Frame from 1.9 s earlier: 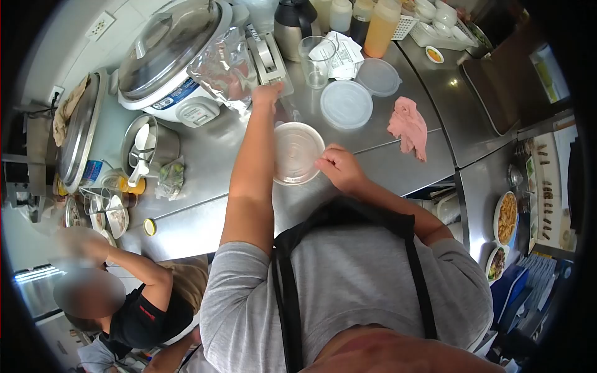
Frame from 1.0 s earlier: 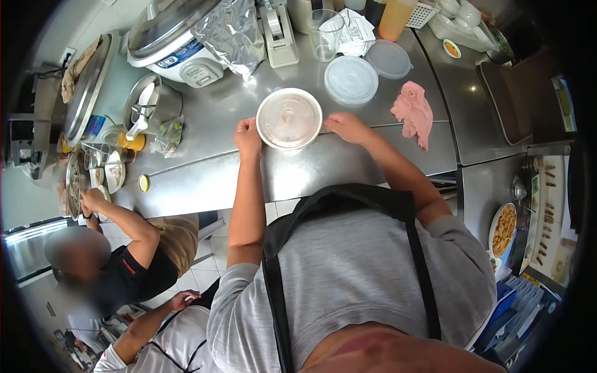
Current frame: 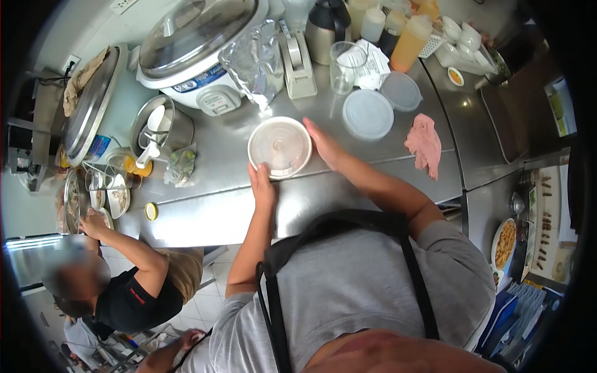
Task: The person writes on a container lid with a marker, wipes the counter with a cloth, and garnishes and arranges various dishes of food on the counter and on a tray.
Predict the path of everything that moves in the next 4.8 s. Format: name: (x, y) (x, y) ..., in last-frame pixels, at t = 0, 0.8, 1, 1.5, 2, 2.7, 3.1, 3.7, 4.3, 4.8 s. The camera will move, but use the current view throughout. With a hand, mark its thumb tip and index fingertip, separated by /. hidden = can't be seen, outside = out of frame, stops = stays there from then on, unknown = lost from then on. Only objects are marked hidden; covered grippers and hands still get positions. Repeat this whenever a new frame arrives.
round white takeout container with clear lid: (279, 147) (284, 152) (282, 153) (292, 159) (333, 167) (333, 167) (333, 167) (322, 167) stops
white marker pen: hidden (282, 28) (299, 17) (368, 65) (403, 159) (396, 169) (392, 129) (340, 148) (338, 151) (342, 146)
black marker cap: hidden hidden hidden hidden (390, 193) (377, 210) (271, 169) (294, 181) stops
left hand: (262, 166)/(259, 157) (267, 173)/(245, 159) (270, 175)/(246, 159) (283, 183)/(262, 163) (354, 204)/(342, 175) (387, 206)/(385, 209) (283, 162)/(275, 165) (311, 175)/(300, 173) stops
right hand: (309, 126)/(303, 120) (277, 36)/(278, 28) (289, 30)/(291, 14) (363, 82)/(371, 51) (410, 129)/(396, 148) (395, 158)/(389, 190) (398, 111)/(370, 126) (320, 164)/(327, 161) (319, 163)/(325, 162) (322, 158)/(328, 158)

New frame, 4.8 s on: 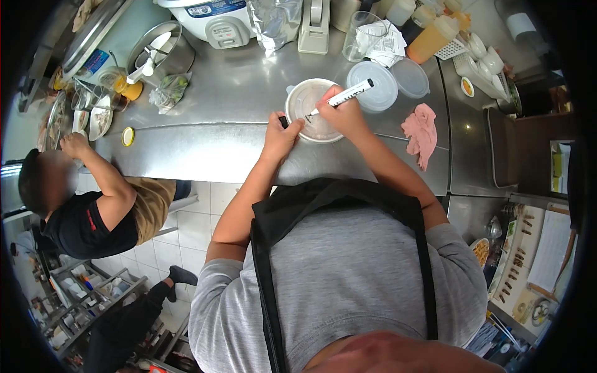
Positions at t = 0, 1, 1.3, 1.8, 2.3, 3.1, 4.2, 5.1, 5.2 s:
round white takeout container with clear lid: (315, 110) (316, 111) (317, 111) (317, 110) (318, 110) (318, 109) (320, 109) (203, 68) (203, 68)
white marker pen: (342, 97) (348, 100) (351, 98) (353, 97) (360, 101) (360, 102) (368, 99) (351, 82) (339, 81)
black marker cap: (283, 121) (283, 121) (283, 120) (283, 121) (283, 121) (283, 116) (283, 115) (234, 93) (277, 98)
right hand: (318, 104)/(325, 105) (323, 108)/(331, 108) (326, 106)/(333, 107) (331, 103)/(337, 103) (330, 100)/(339, 99) (335, 101)/(342, 103) (345, 98)/(352, 100) (321, 82)/(329, 87) (305, 82)/(316, 85)

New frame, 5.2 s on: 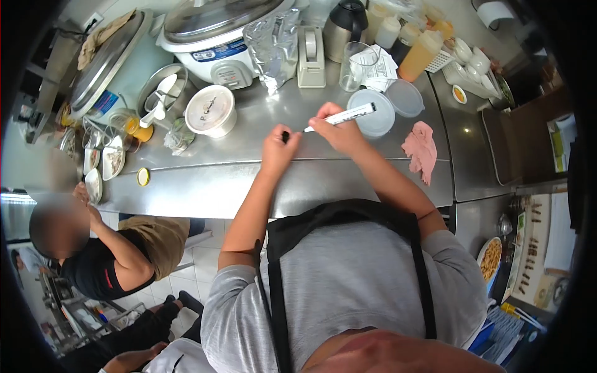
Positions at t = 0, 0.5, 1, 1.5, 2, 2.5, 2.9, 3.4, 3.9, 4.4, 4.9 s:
white marker pen: (340, 117) (326, 120) (313, 115) (319, 9) hidden hidden hidden hidden hidden hidden hidden
black marker cap: (285, 137) (304, 143) (303, 128) (307, 12) hidden hidden hidden hidden hidden hidden hidden
large round white bowl of noodles: (490, 258) (490, 258) (490, 258) (490, 258) (490, 258) (490, 258) (490, 258) (490, 258) (489, 264) (488, 260) (486, 242)
small metal tongs: hidden hidden hidden hidden hidden hidden hidden hidden (512, 289) (512, 300) (516, 275)
left hand: (296, 133)/(289, 135) (313, 143)/(306, 136) (314, 126)/(312, 113) (307, 118)/(303, 103) (304, 113)/(303, 105) (304, 115)/(303, 111) (285, 121)/(280, 116) (481, 209)/(479, 201) (483, 250)/(480, 247) (484, 243)/(484, 241) (486, 220)/(484, 218)
right hand: (311, 122)/(320, 123) (304, 129)/(313, 131) (303, 103)/(311, 110) (310, 9)/(323, 8) (393, 49)/(397, 47) (407, 147)/(414, 145) (522, 224)/(523, 221) (508, 282)/(507, 283) (506, 291)/(505, 290) (507, 302)/(506, 298) (510, 282)/(507, 277)

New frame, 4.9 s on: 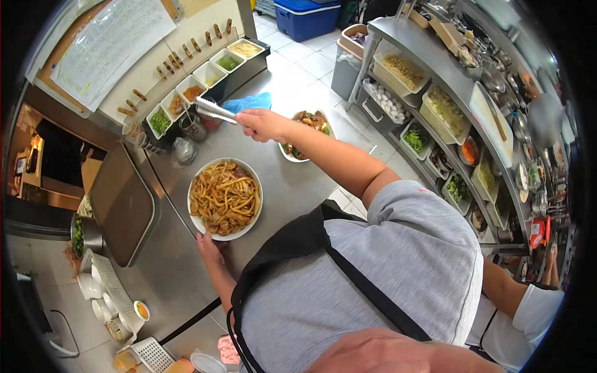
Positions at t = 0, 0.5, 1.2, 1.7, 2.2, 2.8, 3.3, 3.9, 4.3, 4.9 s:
small metal tongs: (219, 112) (214, 160) (195, 189) (188, 202) (200, 197) (218, 189) (245, 194) (220, 184) (229, 168) hidden
right hand: (237, 119)/(234, 127) (232, 155)/(234, 153) (205, 178)/(210, 171) (199, 188)/(201, 184) (220, 211)/(219, 207) (241, 173)/(247, 170) (264, 173)/(262, 170) (234, 164)/(233, 160) (245, 154)/(248, 150) (218, 128)/(219, 119)

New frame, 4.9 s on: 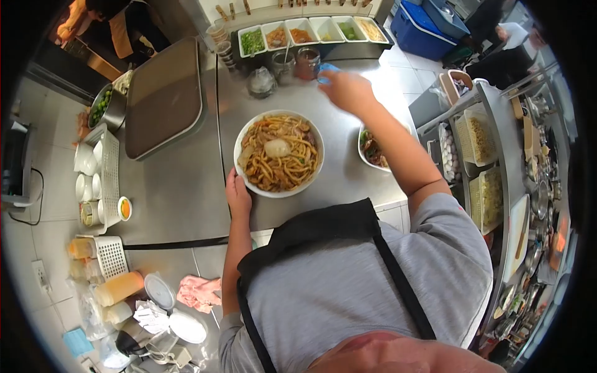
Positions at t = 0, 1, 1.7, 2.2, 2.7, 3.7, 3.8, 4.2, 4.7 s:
blue cloth: (327, 73) (335, 84) (278, 101) (278, 108) (275, 101) (282, 104) (280, 101) (293, 103) (298, 106)
left hand: (239, 176)/(236, 166) (237, 171)/(236, 161) (238, 162)/(239, 153) (234, 143)/(238, 140) (243, 138)/(246, 137) stops
right hand: (322, 87)/(326, 79) (306, 96)/(304, 93) (252, 126)/(246, 126) (274, 108)/(266, 106) (276, 114)/(267, 116) (293, 103)/(287, 103) (293, 111)/(288, 113) (318, 123)/(309, 125) (324, 121)/(316, 120)

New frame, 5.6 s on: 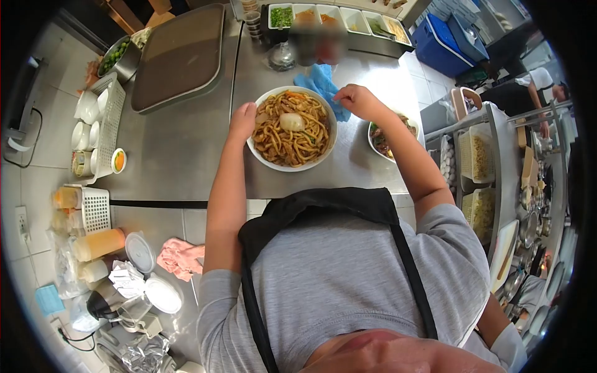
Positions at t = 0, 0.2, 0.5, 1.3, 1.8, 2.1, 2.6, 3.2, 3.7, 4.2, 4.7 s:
large round white bowl of noodles: (291, 129) (291, 128) (292, 129) (286, 138) (289, 138) (290, 136) (290, 137) (291, 136) (287, 123) (281, 118) (278, 116)
blue cloth: (325, 89) (321, 85) (328, 93) (331, 103) (331, 97) (331, 95) (338, 102) (333, 98) (339, 112) (342, 114) (341, 109)
left hand: (252, 104)/(254, 105) (252, 104)/(254, 105) (252, 103)/(253, 105) (249, 108)/(254, 106) (251, 112)/(255, 109) (250, 113)/(253, 109) (237, 136)/(242, 131) (254, 110)/(258, 106) (243, 110)/(243, 107) (238, 117)/(239, 112) (236, 123)/(236, 118)
right hand: (343, 101)/(334, 97) (336, 108)/(329, 107) (341, 137)/(338, 133) (319, 98)/(314, 93) (335, 133)/(326, 129) (334, 120)/(326, 118) (347, 99)/(343, 99) (339, 127)/(331, 124) (340, 131)/(335, 126) (340, 134)/(338, 130) (341, 113)/(340, 109)

